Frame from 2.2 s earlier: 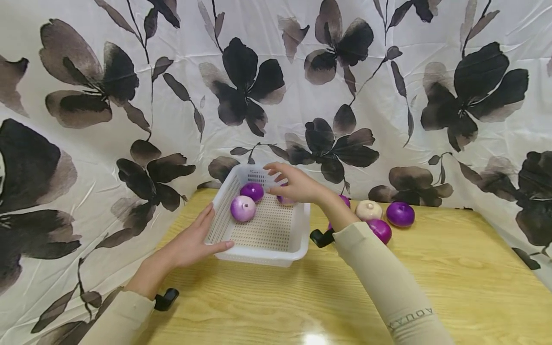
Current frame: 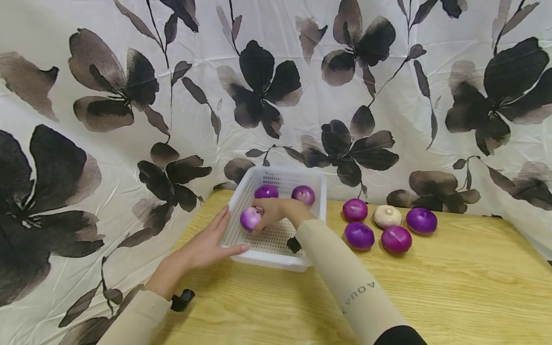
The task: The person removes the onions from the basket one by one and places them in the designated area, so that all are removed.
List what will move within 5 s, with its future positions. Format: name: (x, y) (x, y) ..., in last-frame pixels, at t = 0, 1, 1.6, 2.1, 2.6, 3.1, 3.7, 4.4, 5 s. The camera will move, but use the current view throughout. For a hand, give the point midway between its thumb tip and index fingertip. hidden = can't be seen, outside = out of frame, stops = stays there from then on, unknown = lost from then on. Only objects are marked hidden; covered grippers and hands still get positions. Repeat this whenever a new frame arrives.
pale lilac and white onion: (251, 218) (280, 202) (311, 205) (333, 215) (343, 219) (365, 219) (401, 226) (431, 233) (441, 245)
right hand: (244, 219) (270, 204) (296, 205) (317, 215) (329, 216) (349, 216) (383, 222) (411, 227) (420, 239)

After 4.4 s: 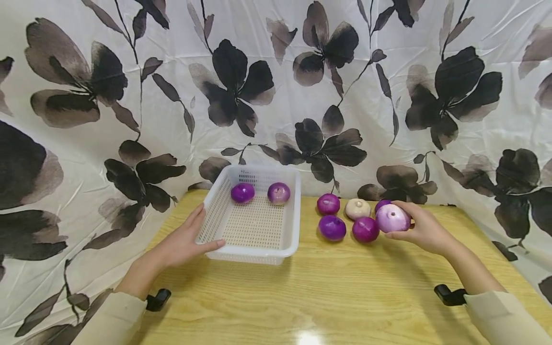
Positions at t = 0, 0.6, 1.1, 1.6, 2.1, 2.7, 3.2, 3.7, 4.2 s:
pale lilac and white onion: (392, 219) (401, 231) (397, 234) stops
right hand: (377, 218) (386, 229) (383, 233) (381, 231) (384, 231) (396, 222) (372, 211) (327, 199) (298, 193)

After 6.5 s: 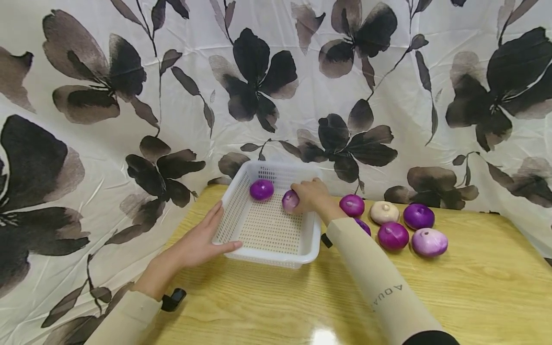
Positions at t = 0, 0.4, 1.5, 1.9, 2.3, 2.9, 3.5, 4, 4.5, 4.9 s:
mottled mauve onion: (292, 201) (287, 189) (328, 204) (343, 223) (352, 241) (363, 265) (364, 268) (366, 273) stops
right hand: (282, 201) (279, 188) (316, 201) (330, 219) (339, 235) (349, 258) (349, 260) (354, 260) (359, 243) (348, 230)

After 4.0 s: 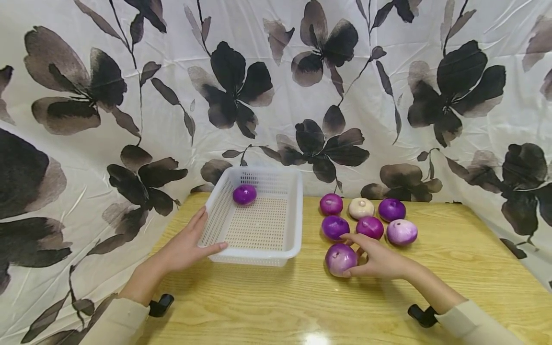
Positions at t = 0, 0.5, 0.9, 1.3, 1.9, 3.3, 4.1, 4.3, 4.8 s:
deep purple onion: (245, 195) (245, 195) (245, 195) (245, 195) (245, 195) (243, 194) (238, 205) (237, 200) (244, 194)
right hand: (334, 253) (338, 236) (327, 225) (305, 206) (265, 169) (234, 196) (231, 204) (230, 199) (235, 190)

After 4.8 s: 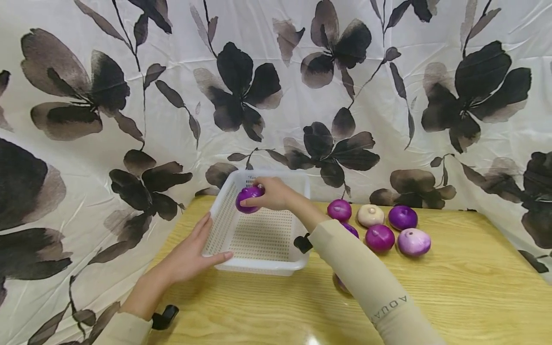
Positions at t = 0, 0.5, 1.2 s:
deep purple onion: (250, 200) (272, 202) (326, 219)
right hand: (241, 196) (261, 198) (314, 216)

